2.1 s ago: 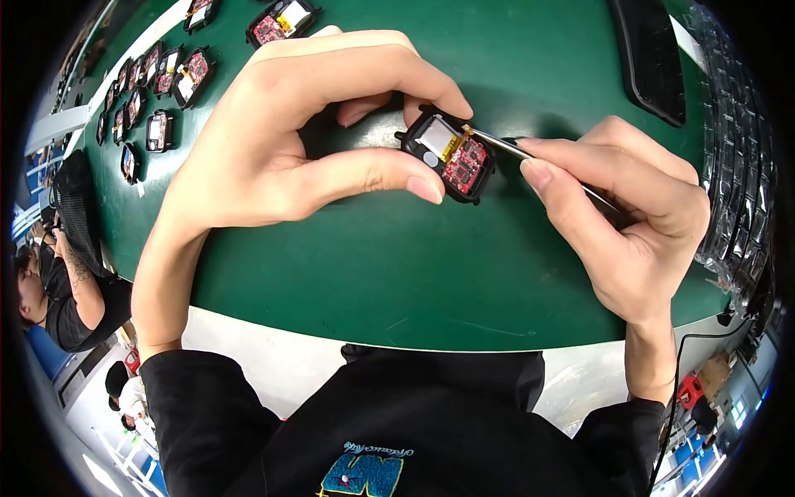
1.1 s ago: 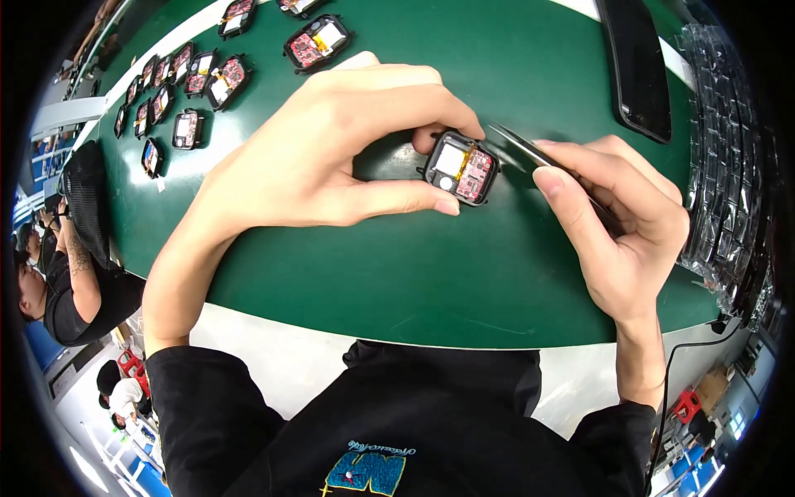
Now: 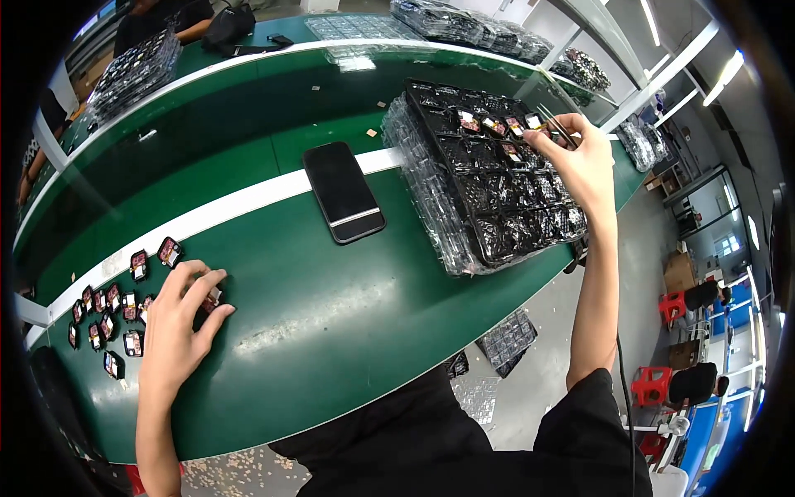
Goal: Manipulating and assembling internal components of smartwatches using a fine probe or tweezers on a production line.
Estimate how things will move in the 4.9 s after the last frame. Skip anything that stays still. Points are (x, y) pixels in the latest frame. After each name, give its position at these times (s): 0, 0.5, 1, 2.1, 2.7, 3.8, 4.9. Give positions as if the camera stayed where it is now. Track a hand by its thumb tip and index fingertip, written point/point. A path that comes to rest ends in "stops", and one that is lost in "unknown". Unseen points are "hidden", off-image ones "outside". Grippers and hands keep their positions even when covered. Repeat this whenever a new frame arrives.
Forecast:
metal tweezers: (556, 127) (540, 159) (311, 306) (291, 308) (303, 312) (297, 306) (526, 99)
open smartwatch case with red board: (534, 124) hidden hidden hidden hidden hidden (525, 152)
open smartwatch case with red board: (209, 301) (233, 314) (262, 317) (264, 320) (263, 327) (262, 325) (510, 103)
open smartwatch case with red board: (170, 252) (170, 252) (170, 252) (170, 252) (170, 252) (170, 252) (252, 291)
left hand: (225, 310)/(217, 278) (239, 344)/(239, 287) (263, 346)/(258, 301) (266, 354)/(252, 303) (262, 361)/(255, 309) (264, 356)/(258, 303) (250, 319)/(254, 298)
right hand: (530, 136)/(549, 137) (543, 179)/(524, 158) (305, 308)/(296, 301) (301, 310)/(284, 299) (305, 314)/(291, 307) (290, 320)/(279, 298) (510, 101)/(527, 107)

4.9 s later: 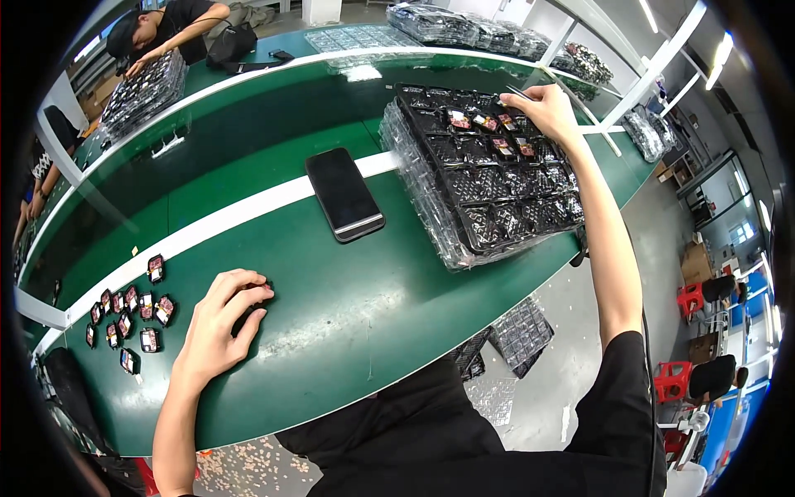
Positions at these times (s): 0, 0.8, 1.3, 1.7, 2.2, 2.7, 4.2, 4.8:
metal tweezers: (522, 96) (328, 308) (318, 307) (318, 304) (307, 305) (316, 309) stops
open smartwatch case with red board: (262, 290) (277, 310) (279, 319) (279, 319) (280, 316) (280, 324) stops
left hand: (260, 316)/(264, 295) (279, 336)/(272, 292) (284, 349)/(277, 300) (282, 348)/(276, 300) (283, 345)/(273, 301) (279, 356)/(271, 307) stops
right hand: (506, 99)/(525, 103) (331, 315)/(321, 303) (316, 308)/(308, 303) (315, 307)/(307, 300) (315, 308)/(298, 296) (317, 312)/(307, 303) stops

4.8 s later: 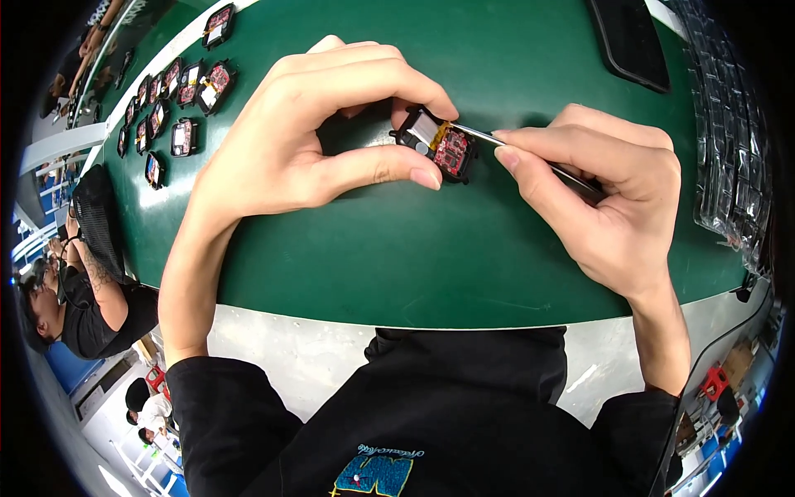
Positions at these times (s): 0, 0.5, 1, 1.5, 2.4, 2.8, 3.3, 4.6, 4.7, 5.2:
metal tweezers: (524, 155) (533, 155) (538, 142) (486, 146) hidden hidden (586, 158) (555, 151) (558, 152) (557, 158)
open smartwatch case with red board: (436, 143) (438, 145) (442, 141) (460, 153) hidden hidden hidden hidden hidden hidden
open smartwatch case with red board: (217, 25) (217, 25) (217, 25) (217, 25) (388, 20) (437, 88) (485, 140) (472, 140) stops
left hand: (417, 195)/(438, 112) (419, 199)/(444, 110) (420, 182)/(447, 108) (408, 173)/(454, 98) (387, 42)/outside (434, 124)/(438, 45) (457, 176)/(487, 101) (440, 209)/(457, 102) (440, 207)/(458, 103) (444, 207)/(459, 108)
right hand: (517, 158)/(504, 138) (532, 158)/(518, 139) (528, 141)/(519, 117) (458, 184)/(475, 126) unknown

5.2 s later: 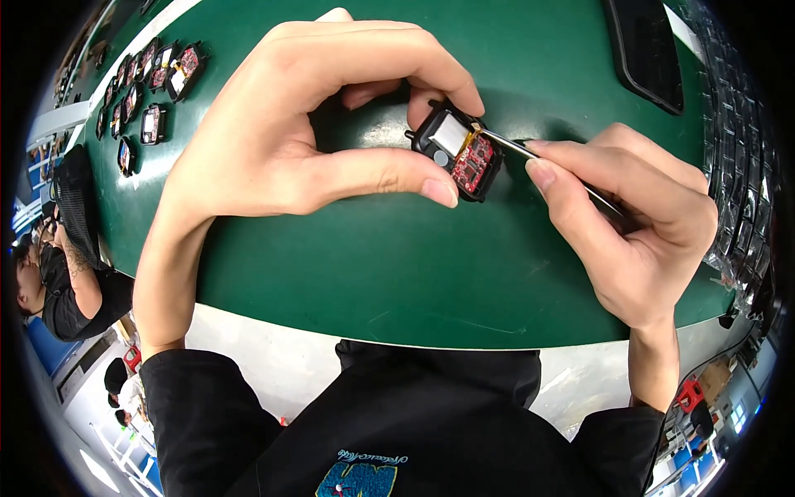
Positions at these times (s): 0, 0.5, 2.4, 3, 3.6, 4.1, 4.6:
metal tweezers: (554, 171) (554, 175) (656, 263) hidden hidden (575, 183) (550, 152)
open smartwatch case with red board: (457, 150) (461, 155) (612, 420) hidden hidden hidden hidden
black smartwatch case with round sensor: hidden hidden hidden outside (196, 11) stops
open smartwatch case with red board: hidden hidden hidden hidden (427, 63) (442, 124) (448, 141)
left hand: (421, 214)/(448, 105) (425, 218)/(458, 115) outside outside (418, 126)/(414, 29) (426, 179)/(445, 80) (423, 197)/(452, 105)
right hand: (549, 172)/(540, 146) (549, 175)/(537, 149) (551, 303)/(640, 239) unknown

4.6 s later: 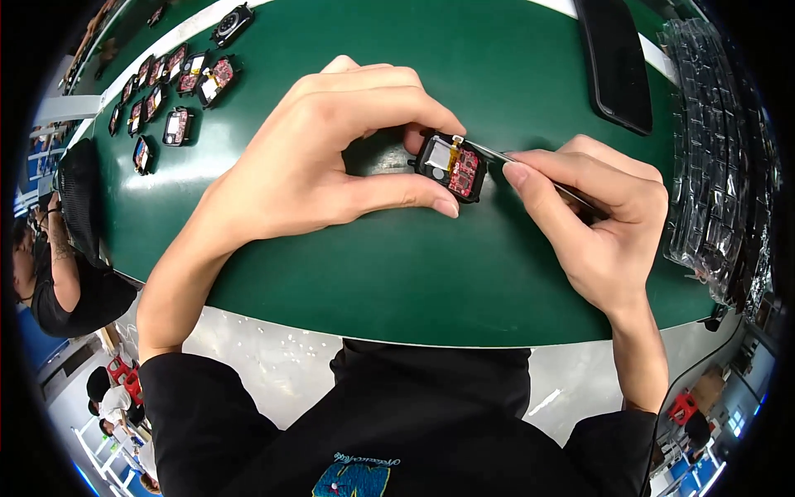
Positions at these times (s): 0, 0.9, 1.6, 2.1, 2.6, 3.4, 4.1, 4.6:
metal tweezers: (534, 175) (511, 169) (523, 182) (521, 185) (524, 188) (526, 179) (529, 171) (450, 204)
open smartwatch case with red board: (451, 166) (452, 161) (442, 171) (443, 172) (444, 172) (438, 171) (441, 167) (446, 205)
left hand: (428, 213)/(455, 136) (427, 216)/(445, 125) (408, 228)/(442, 133) (413, 227)/(445, 144) (418, 220)/(448, 147) (415, 219)/(449, 144) (423, 217)/(457, 136) (303, 7)/outside
right hand: (521, 172)/(515, 158) (516, 178)/(513, 145) (512, 185)/(504, 163) stops

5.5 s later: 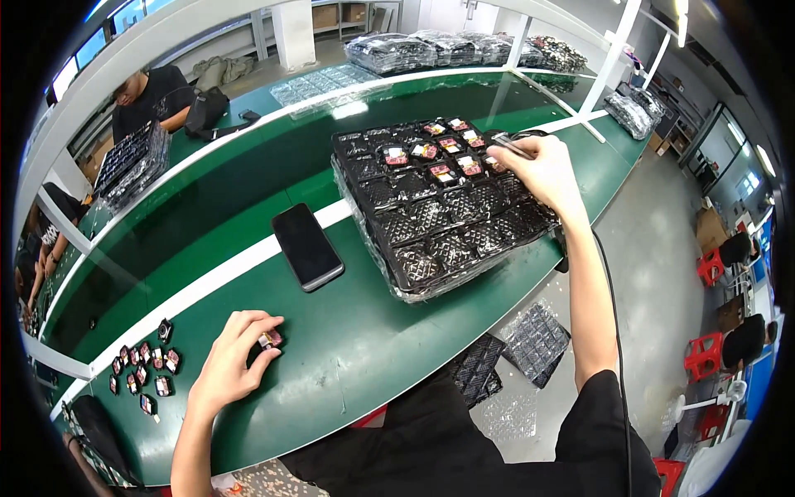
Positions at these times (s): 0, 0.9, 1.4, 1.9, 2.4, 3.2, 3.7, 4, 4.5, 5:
metal tweezers: (512, 148) (322, 339) (320, 339) (311, 341) (319, 345) (322, 345) (303, 351) (308, 344) (360, 234) (422, 115)
open smartwatch case with red board: (496, 163) hidden hidden hidden hidden hidden hidden hidden (455, 177) hidden
open smartwatch case with red board: (270, 339) (291, 354) (287, 353) (285, 354) (284, 358) (286, 358) (288, 357) (296, 354) (339, 233) (431, 145)
open smartwatch case with red board: hidden hidden hidden hidden hidden hidden hidden hidden (111, 293) (243, 323)
left hand: (272, 353)/(275, 320) (293, 378)/(286, 341) (291, 382)/(278, 338) (288, 383)/(274, 339) (286, 388)/(277, 344) (287, 387)/(280, 346) (280, 378)/(279, 332) (249, 340)/(251, 310) (121, 293)/(113, 286) (245, 337)/(243, 303)
right hand: (495, 154)/(508, 154) (320, 342)/(313, 336) (322, 340)/(306, 332) (320, 342)/(302, 334) (321, 348)/(307, 340) (323, 345)/(309, 340) (300, 369)/(290, 341) (305, 365)/(295, 338) (349, 257)/(353, 212) (409, 129)/(436, 122)

